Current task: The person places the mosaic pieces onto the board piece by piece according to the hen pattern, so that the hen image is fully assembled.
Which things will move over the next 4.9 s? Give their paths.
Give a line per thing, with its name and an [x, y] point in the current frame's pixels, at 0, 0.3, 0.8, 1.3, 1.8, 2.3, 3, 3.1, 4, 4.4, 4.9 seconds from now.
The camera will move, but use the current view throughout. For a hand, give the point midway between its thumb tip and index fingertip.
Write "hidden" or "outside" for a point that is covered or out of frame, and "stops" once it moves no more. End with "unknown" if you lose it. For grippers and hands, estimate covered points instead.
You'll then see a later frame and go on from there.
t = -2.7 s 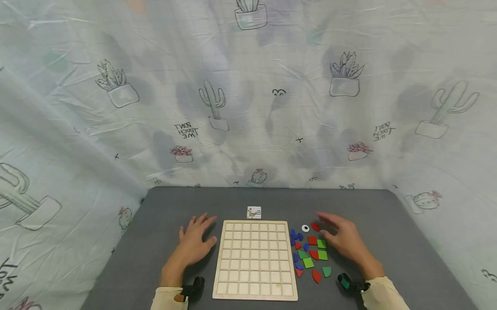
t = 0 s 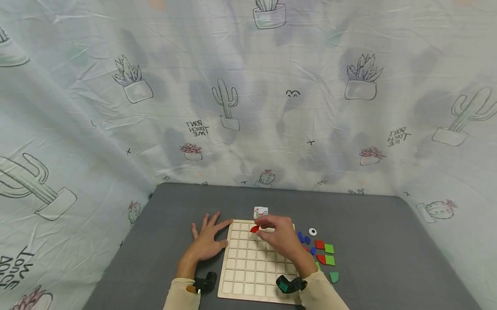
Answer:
red quarter-circle tile: [255, 229] [247, 232] stops
round white eye tile: [313, 232] [313, 232] [313, 232] [313, 232] [313, 232] [312, 231] [310, 230] [310, 229] [261, 234] [243, 238] [242, 240]
right hand: [253, 230] [244, 233] [239, 233] [239, 234] [270, 226] [307, 230] [308, 229] [307, 229] [257, 235] [238, 239] [237, 243]

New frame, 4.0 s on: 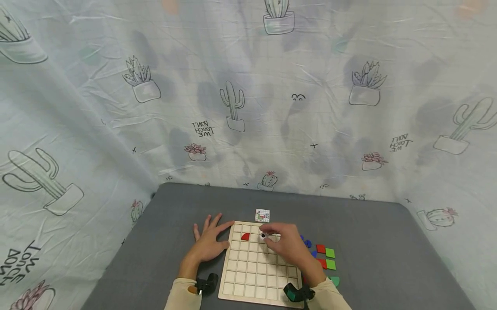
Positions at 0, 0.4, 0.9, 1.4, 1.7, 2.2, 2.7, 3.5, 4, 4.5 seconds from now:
round white eye tile: [263, 236] [245, 240] [244, 242] stops
right hand: [260, 237] [240, 241] [239, 244] [237, 246] [238, 246] [244, 248] [287, 257] [309, 281] [304, 290] [299, 290]

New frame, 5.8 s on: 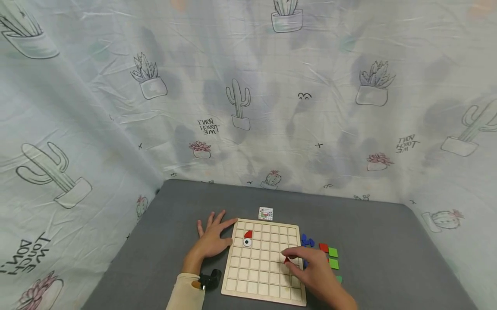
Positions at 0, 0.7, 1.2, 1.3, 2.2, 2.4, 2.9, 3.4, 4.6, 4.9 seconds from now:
small red triangle tile: [287, 260] [246, 238] [238, 241] stops
light green square tile: [334, 263] [334, 263] [334, 263] [334, 263] [334, 263] [334, 263] [334, 263] [334, 263] [333, 263] [314, 256]
right hand: [281, 261] [240, 240] [230, 242] [230, 242] [239, 244] [253, 249] [302, 259] [334, 266] [333, 265] [316, 257]

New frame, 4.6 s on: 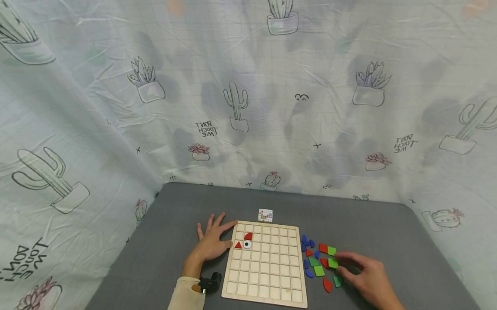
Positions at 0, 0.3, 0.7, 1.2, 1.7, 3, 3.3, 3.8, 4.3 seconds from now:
light green square tile: [333, 263] [314, 257] [282, 252] [251, 253] [246, 254] stops
right hand: [333, 266] [316, 259] [283, 254] [251, 253] [245, 257] [306, 254] [329, 253] stops

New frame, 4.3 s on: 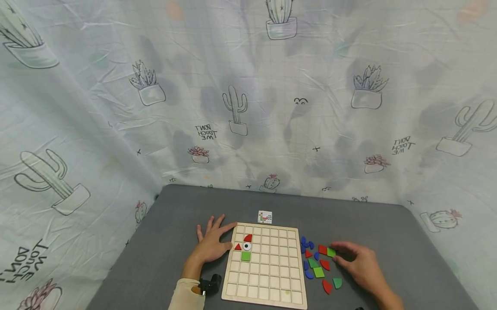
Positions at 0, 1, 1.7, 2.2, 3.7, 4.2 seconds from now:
light green square tile: [331, 252] [293, 260] [250, 266] [244, 266] stops
right hand: [331, 255] [292, 261] [248, 268] [241, 269] [278, 268] [330, 282]

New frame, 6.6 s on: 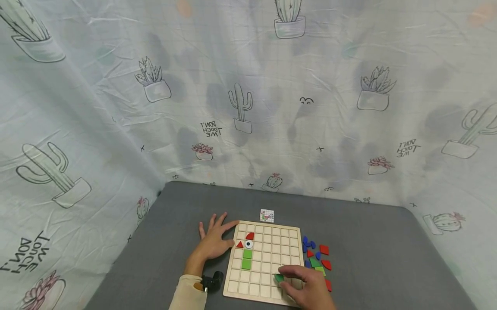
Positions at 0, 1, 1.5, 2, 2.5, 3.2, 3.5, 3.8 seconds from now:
dark green quarter-circle tile: [279, 278] [246, 274] stops
light green square tile: [321, 270] [321, 270] [321, 270] [321, 270] [321, 271] [338, 280] [339, 281] [333, 277]
right hand: [277, 281] [241, 278] [241, 279] [270, 274] [318, 274] [338, 282] [339, 285] [333, 281]

